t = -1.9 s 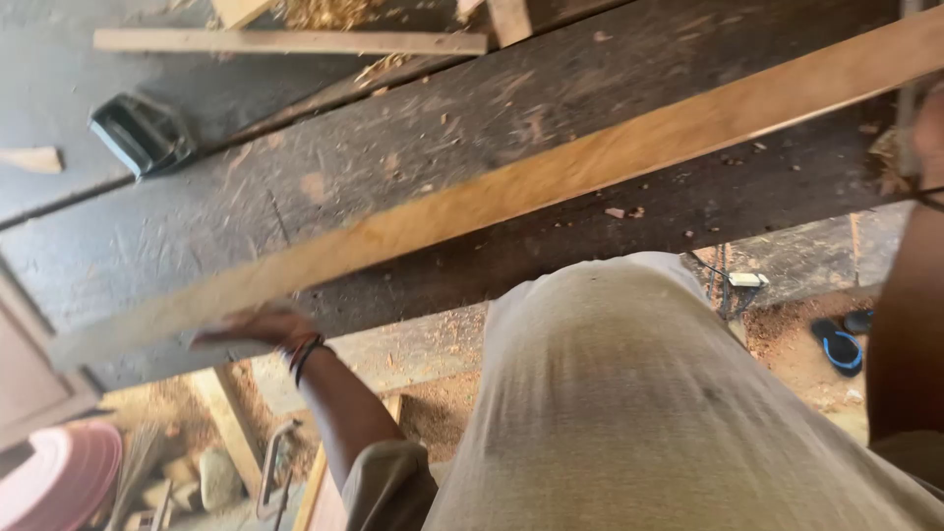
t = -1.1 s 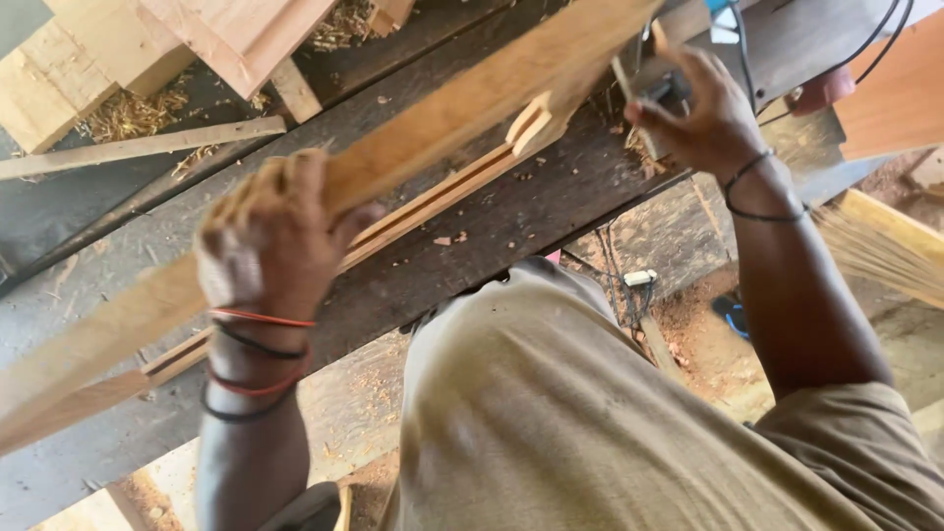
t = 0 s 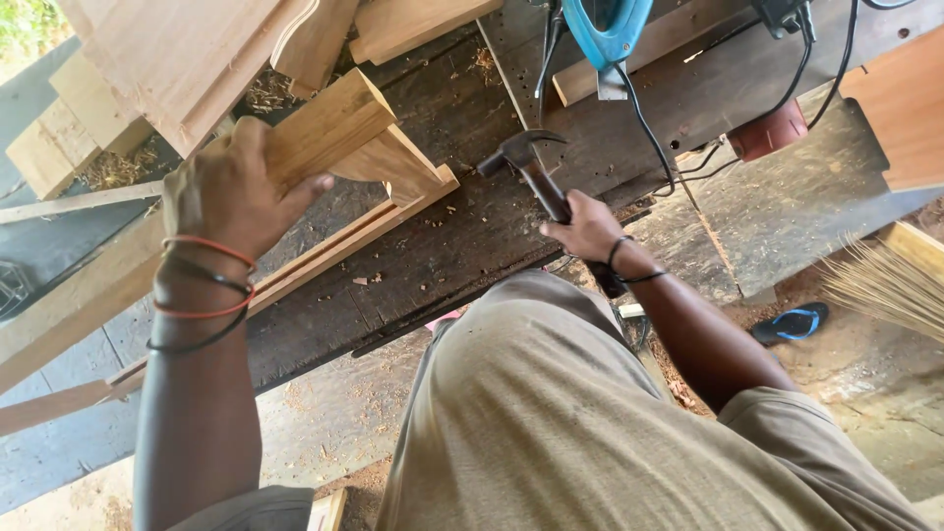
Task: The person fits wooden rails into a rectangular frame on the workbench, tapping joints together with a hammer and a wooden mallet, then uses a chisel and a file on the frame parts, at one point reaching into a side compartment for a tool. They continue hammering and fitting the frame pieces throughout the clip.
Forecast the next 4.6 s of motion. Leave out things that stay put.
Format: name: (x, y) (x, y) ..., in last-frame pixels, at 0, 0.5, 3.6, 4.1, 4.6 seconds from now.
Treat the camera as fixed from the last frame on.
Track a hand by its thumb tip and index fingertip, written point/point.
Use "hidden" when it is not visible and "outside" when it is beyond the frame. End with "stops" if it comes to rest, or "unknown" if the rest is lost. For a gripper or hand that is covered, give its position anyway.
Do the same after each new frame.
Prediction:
claw hammer: (549, 195) (525, 199) (427, 77) (412, 69) (529, 140)
long grooved wooden rail: (288, 277) (293, 265) (305, 244) (301, 244) (298, 240)
left hand: (330, 185)/(264, 149) (351, 175)/(280, 143) (358, 170)/(291, 131) (353, 167)/(286, 130) (352, 164)/(284, 132)
right hand: (545, 229)/(565, 220) (511, 229)/(529, 220) (505, 79)/(511, 50) (498, 69)/(520, 47) unknown

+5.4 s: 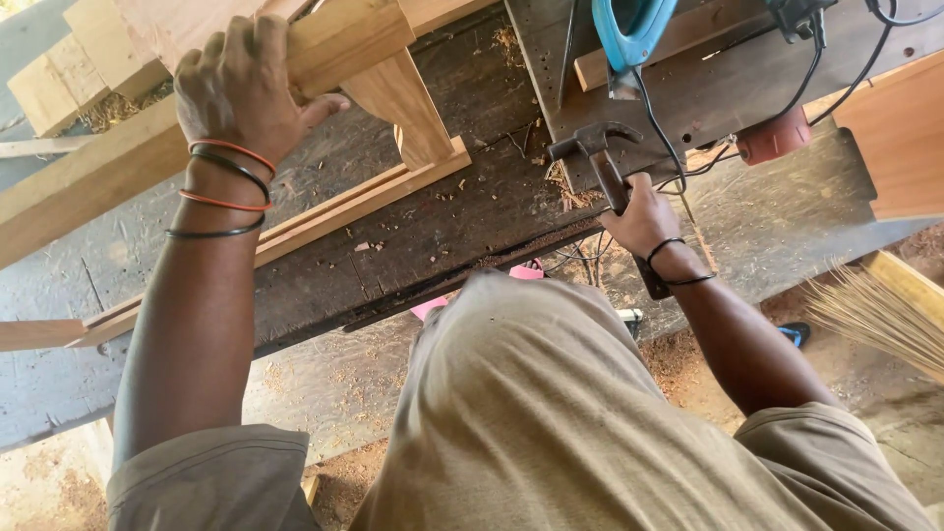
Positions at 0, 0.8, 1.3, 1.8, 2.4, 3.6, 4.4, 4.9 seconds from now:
claw hammer: (612, 184) (631, 181) (631, 181) (631, 181) (631, 181) (619, 162) (562, 67) (559, 72)
wooden frame with curved crosspiece: (155, 155) (54, 102) outside outside (159, 254) (331, 167) (341, 184) (346, 184)
long grooved wooden rail: (288, 236) (254, 270) (110, 213) outside (125, 172) (170, 129) (201, 95) (191, 111)
left hand: (343, 111)/(273, 36) (218, 81)/outside unknown
right hand: (608, 218)/(628, 190) (539, 232)/(560, 187) (276, 295)/(262, 195) (72, 141)/(131, 77) (180, 171)/(209, 100) (616, 192)/(642, 186) (544, 93)/(564, 89) (539, 98)/(560, 95)

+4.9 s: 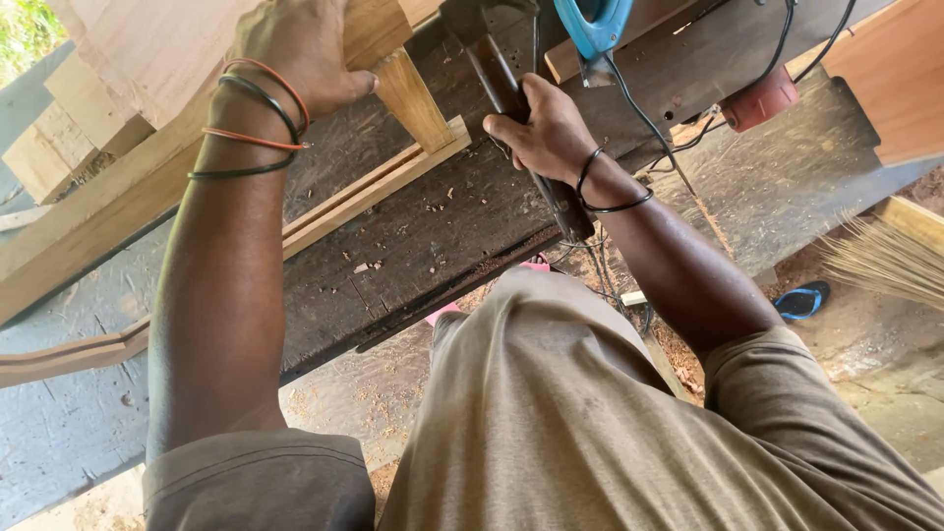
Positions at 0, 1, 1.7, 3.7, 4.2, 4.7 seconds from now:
claw hammer: (504, 91) (449, 236) (386, 198) hidden outside outside
wooden frame with curved crosspiece: (302, 233) hidden (115, 304) (179, 269) (181, 272) (176, 281)
long grooved wooden rail: (133, 192) hidden (103, 211) (133, 199) (143, 199) (144, 196)
right hand: (487, 120)/(510, 113) (462, 258)/(468, 230) (394, 230)/(402, 187) unknown

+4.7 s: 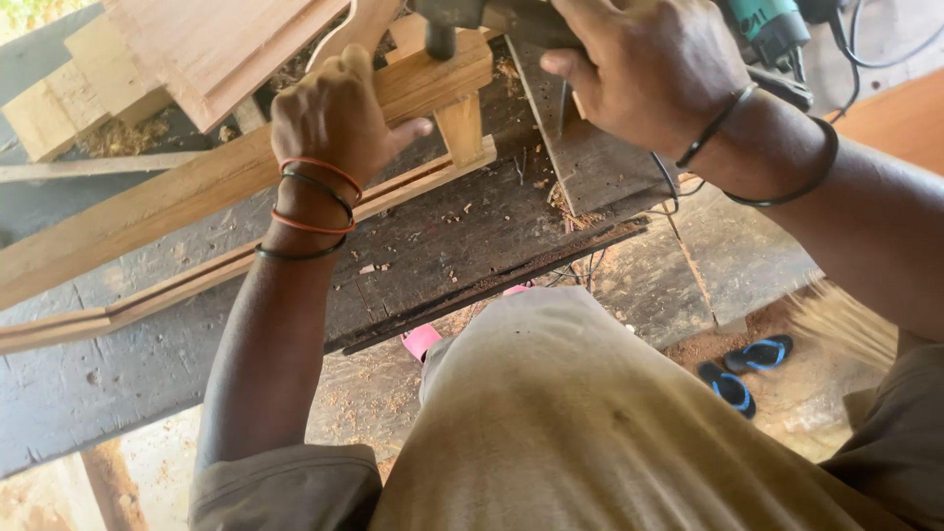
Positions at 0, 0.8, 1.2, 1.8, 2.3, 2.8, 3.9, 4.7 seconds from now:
claw hammer: (531, 21) (49, 189) outside outside outside outside (618, 319) (614, 310)
wooden frame with curved crosspiece: (229, 268) (183, 341) (24, 416) outside outside (6, 414) (289, 316) (333, 418)
long grooved wooden rail: (214, 180) (137, 259) (94, 297) (75, 311) (94, 302) (112, 302) (267, 175) (208, 276)
left hand: (423, 128)/(355, 103) (137, 282)/(59, 280) (174, 277)/(151, 251) (170, 280)/(145, 254) (172, 283)/(169, 274) (194, 276)/(151, 253) (208, 281)/(131, 235) (253, 295)/(251, 254)
right hand: (548, 64)/outside (115, 231)/(93, 185) outside outside outside outside (605, 339)/(617, 347) (591, 326)/(606, 331)

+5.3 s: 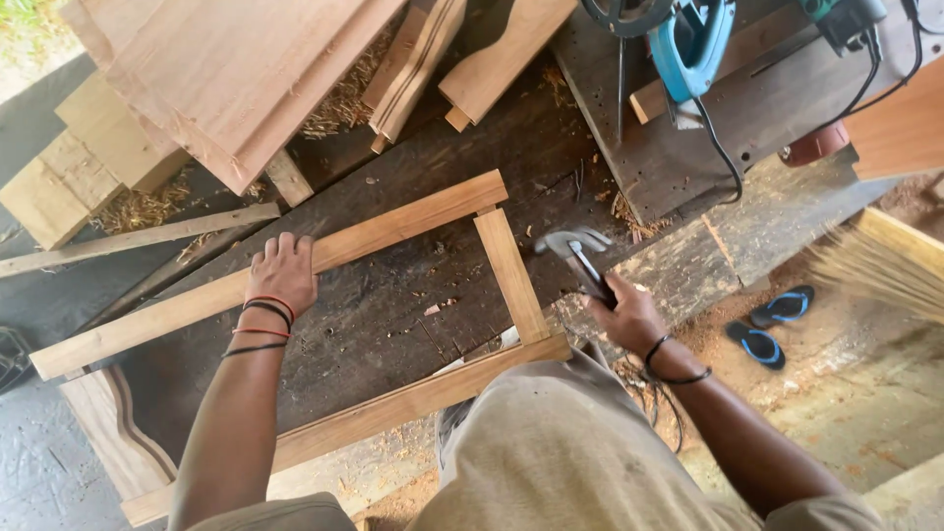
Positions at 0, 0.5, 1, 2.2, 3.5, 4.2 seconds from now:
claw hammer: (593, 277) (573, 252) (561, 220) (563, 201) (206, 379) (235, 383)
wooden frame with curved crosspiece: (369, 413) (377, 410) (363, 423) (355, 438) (287, 453) (278, 460)
left hand: (317, 276)/(305, 240) (411, 247)/(384, 221) (533, 284)/(478, 277) (484, 303)/(436, 299) (191, 432)/(141, 438) (194, 429)/(144, 433)
right hand: (588, 301)/(595, 295) (589, 261)/(582, 233) (574, 234)/(572, 210) (577, 221)/(574, 190) (219, 388)/(205, 366) (240, 384)/(235, 361)

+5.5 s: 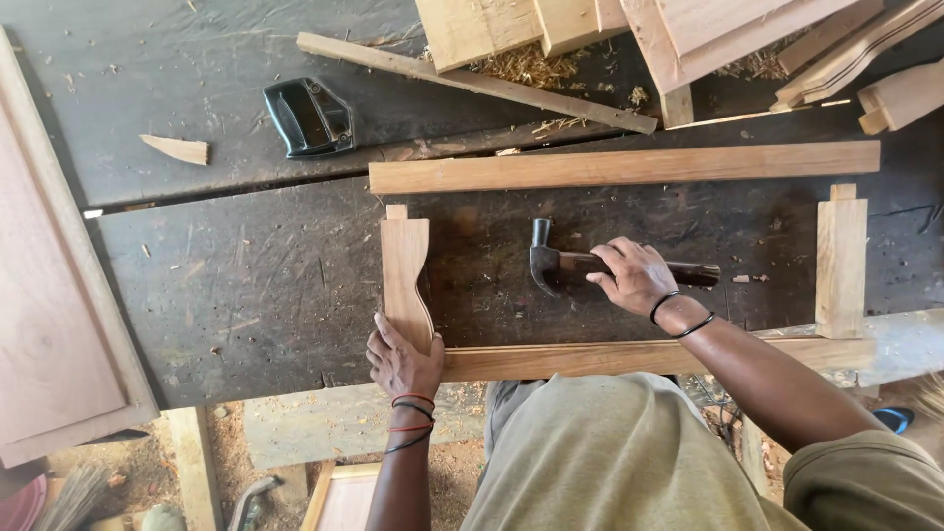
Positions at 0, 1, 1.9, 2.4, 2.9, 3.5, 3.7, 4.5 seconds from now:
claw hammer: (590, 265) (708, 294) (838, 319) (894, 338) (903, 350) (906, 314) (881, 294) outside
wooden frame with curved crosspiece: (619, 358) (448, 346) (628, 339) stops
long grooved wooden rail: (627, 167) (627, 167) (673, 154) (834, 246) (864, 259) outside outside (912, 347)
left hand: (438, 340)/(372, 316) (262, 313)/(185, 303) (619, 179)/(588, 157) (745, 332)/(724, 294) (773, 358)/(756, 317) (899, 355)/(879, 326) outside/(903, 305) (895, 318)/(780, 314)
right hand: (591, 277)/(596, 252) (694, 313)/(706, 313) (822, 331)/(834, 336) (885, 355)/(893, 358) (897, 367)/(904, 362) (908, 333)/(923, 322) (877, 304)/(892, 291) outside

